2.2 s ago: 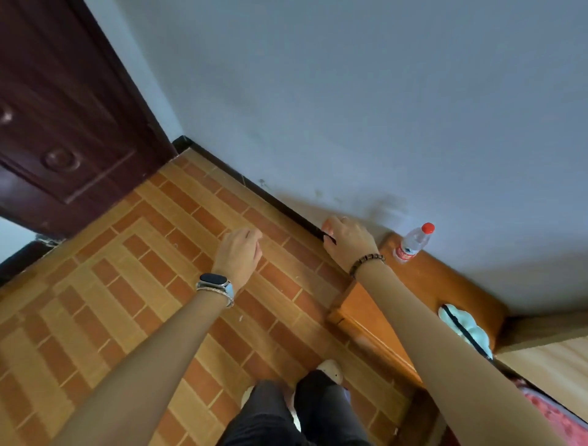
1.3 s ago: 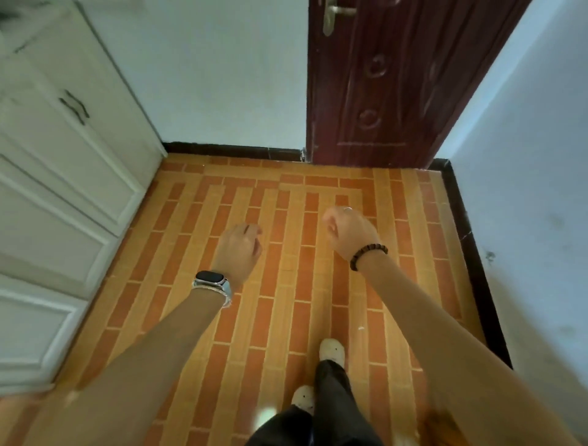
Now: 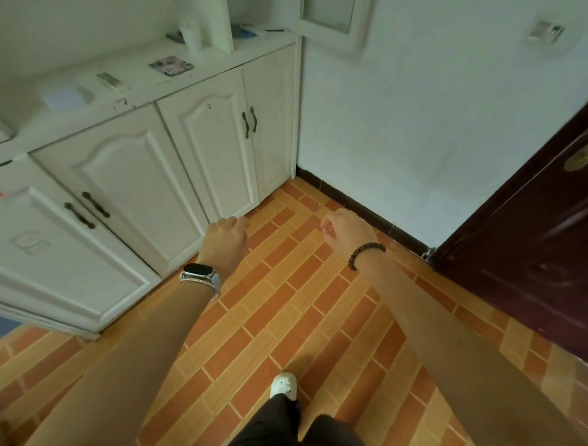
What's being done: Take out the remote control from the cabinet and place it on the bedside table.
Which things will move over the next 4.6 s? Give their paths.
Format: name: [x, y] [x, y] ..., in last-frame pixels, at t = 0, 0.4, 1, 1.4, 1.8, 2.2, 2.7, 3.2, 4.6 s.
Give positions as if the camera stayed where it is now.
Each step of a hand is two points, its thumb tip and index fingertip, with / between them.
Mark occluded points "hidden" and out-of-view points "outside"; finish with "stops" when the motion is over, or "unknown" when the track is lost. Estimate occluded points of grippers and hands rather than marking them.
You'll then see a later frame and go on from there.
left hand: [242, 231]/[244, 227] [254, 185]/[257, 183] [289, 126]/[288, 124] [277, 101]/[277, 100] [269, 72]/[269, 72] [268, 68]/[268, 67] [264, 41]/[265, 37] [260, 33]/[256, 28] [253, 35]/[245, 22]
right hand: [323, 227]/[323, 223] [326, 186]/[326, 184] [346, 114]/[343, 116] [326, 92]/[323, 93] [309, 59]/[307, 60] [299, 51]/[297, 52] [287, 25]/[285, 24] [270, 18]/[271, 14] [272, 38]/[270, 32]

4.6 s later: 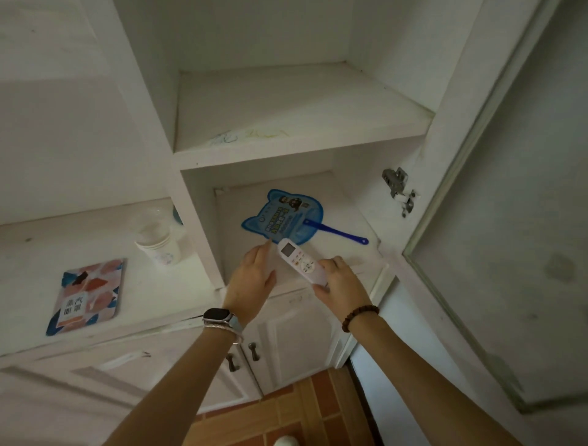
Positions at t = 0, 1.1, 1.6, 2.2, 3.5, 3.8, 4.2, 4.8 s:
white remote control: [302, 262] outside hidden hidden hidden hidden hidden hidden
left hand: [272, 272]/[269, 243] outside unknown
right hand: [315, 283]/[319, 265] outside unknown

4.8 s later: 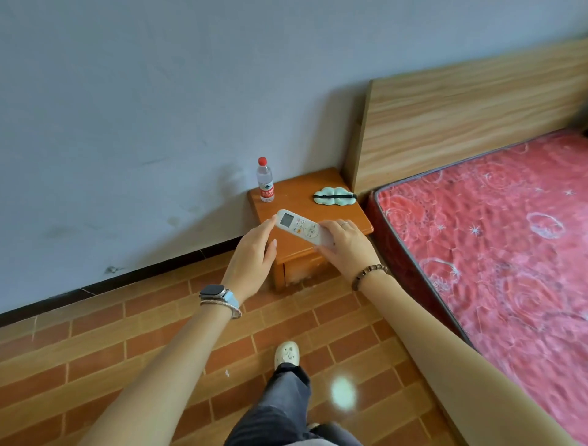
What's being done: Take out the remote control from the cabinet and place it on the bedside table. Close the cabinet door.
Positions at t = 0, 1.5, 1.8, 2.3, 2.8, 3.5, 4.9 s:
white remote control: [304, 228] [285, 212] [286, 218] [286, 217] [294, 205] [296, 200] [296, 200]
left hand: [275, 238]/[274, 211] [274, 213]/[271, 201] [275, 215]/[272, 202] [285, 222]/[279, 216] [294, 210]/[291, 202] [292, 201]/[291, 195] [289, 170]/[292, 166]
right hand: [316, 244]/[319, 221] [290, 216]/[293, 208] [289, 222]/[292, 214] [292, 222]/[294, 213] [297, 213]/[302, 204] [308, 195]/[308, 192] [343, 181]/[343, 179]

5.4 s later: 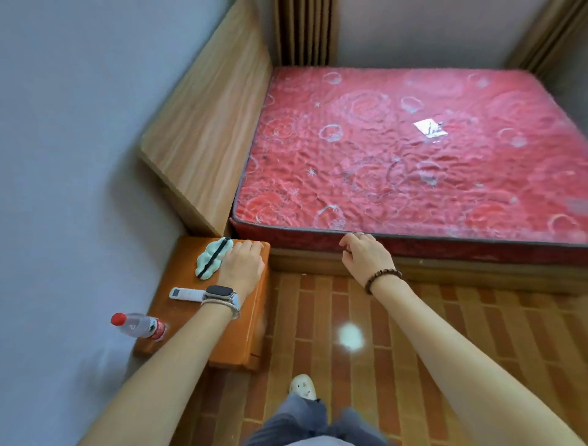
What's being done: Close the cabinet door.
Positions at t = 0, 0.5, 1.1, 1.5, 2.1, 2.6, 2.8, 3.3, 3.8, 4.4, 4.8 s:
left hand: [258, 257]/[258, 250] [430, 288]/[438, 282] outside outside outside unknown
right hand: [348, 248]/[343, 241] [562, 364]/[561, 354] outside outside unknown

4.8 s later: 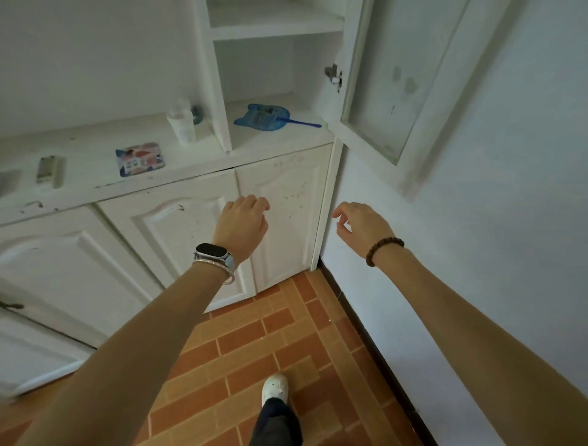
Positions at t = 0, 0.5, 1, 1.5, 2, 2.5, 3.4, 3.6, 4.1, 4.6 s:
white glass-paned cabinet door: [407, 78] [407, 78] [407, 78] [407, 78] outside outside outside outside outside outside
left hand: [260, 212]/[264, 207] [251, 137]/[256, 133] [314, 23]/[321, 19] outside outside outside outside outside outside outside
right hand: [341, 222]/[336, 216] [322, 135]/[320, 130] outside outside outside outside outside outside outside outside

